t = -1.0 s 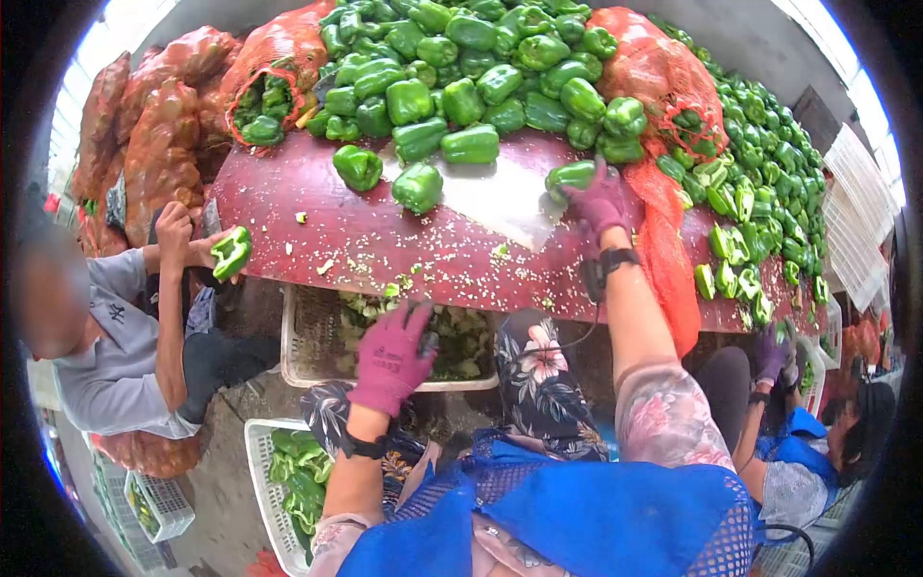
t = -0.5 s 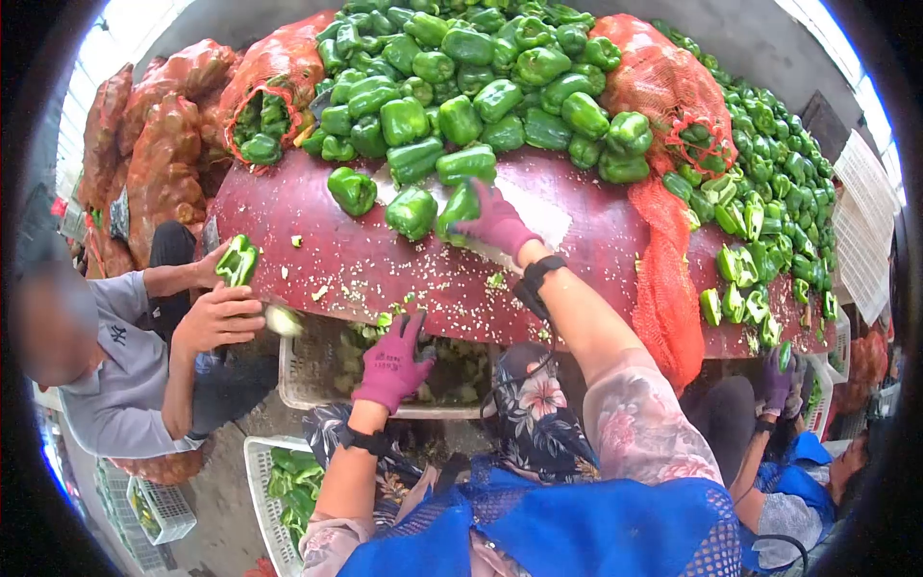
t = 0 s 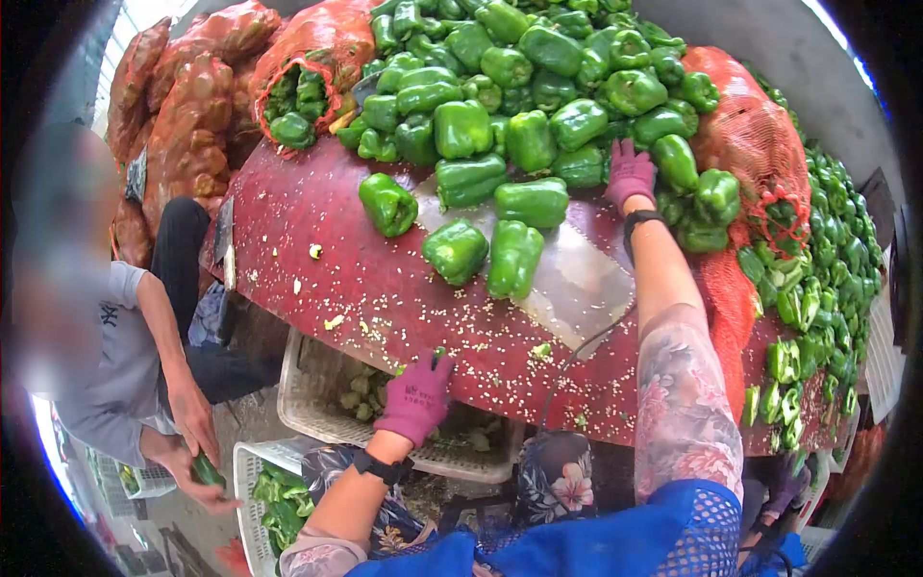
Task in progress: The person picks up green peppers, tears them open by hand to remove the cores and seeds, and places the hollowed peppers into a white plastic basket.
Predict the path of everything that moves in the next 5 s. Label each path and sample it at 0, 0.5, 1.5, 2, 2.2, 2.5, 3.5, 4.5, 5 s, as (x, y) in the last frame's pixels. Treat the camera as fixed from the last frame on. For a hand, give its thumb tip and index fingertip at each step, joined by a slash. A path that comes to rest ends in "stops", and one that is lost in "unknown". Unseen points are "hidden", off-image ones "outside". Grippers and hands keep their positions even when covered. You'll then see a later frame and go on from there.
large green bell pepper: hidden (619, 157) (571, 354) (386, 440) (387, 432) (394, 425) (396, 440) (377, 475) (197, 529)
left hand: (445, 395)/(445, 359) (446, 400)/(446, 362) (517, 443)/(477, 356) (393, 470)/(369, 406) (408, 452)/(362, 406) (399, 450)/(366, 403) (407, 456)/(359, 421) (329, 470)/(322, 433) (193, 542)/(184, 518)
right hand: (613, 188)/(619, 139) (622, 188)/(610, 147) (590, 353)/(585, 308) (393, 477)/(391, 410) (397, 465)/(393, 407) (403, 446)/(398, 404) (405, 471)/(415, 400) (428, 454)/(406, 428) (289, 529)/(270, 513)

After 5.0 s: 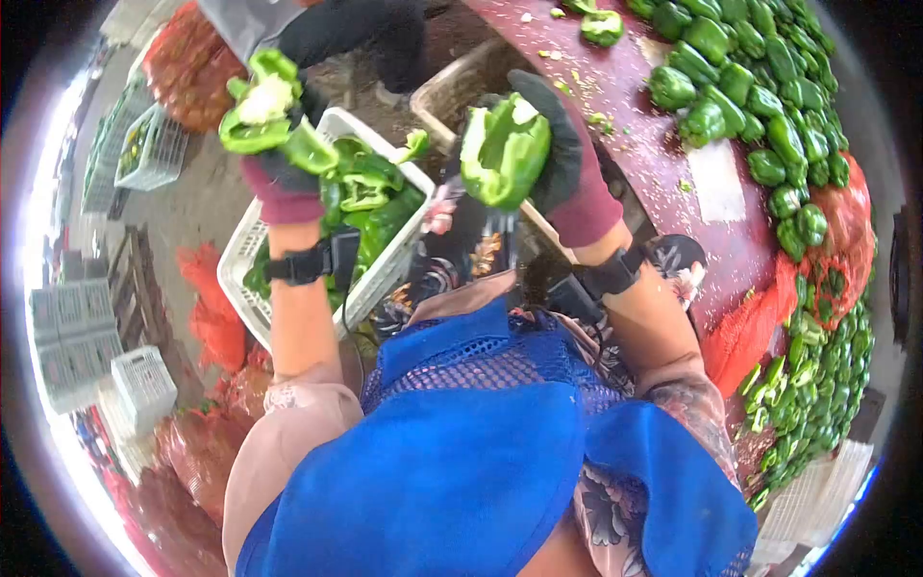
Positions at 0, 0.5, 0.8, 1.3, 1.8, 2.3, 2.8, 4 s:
large green bell pepper: (268, 115) (301, 218) (357, 211) (383, 212) (311, 202) hidden hidden hidden
green pepper half: hidden hidden hidden (619, 59) (619, 59) (619, 59) (619, 59) (631, 86)
left hand: (245, 129)/(262, 96) (285, 227)/(301, 205) (357, 230)/(368, 210) (385, 210)/(385, 168) (310, 220)/(287, 191) (400, 221)/(396, 189) (341, 250)/(323, 210) (385, 139)/(364, 102)
right hand: (546, 99)/(519, 80) (331, 225)/(327, 163) (402, 217)/(374, 160) (397, 221)/(395, 176) (487, 113)/(461, 124) (554, 170)/(566, 145) (572, 184)/(582, 167) (636, 104)/(641, 89)

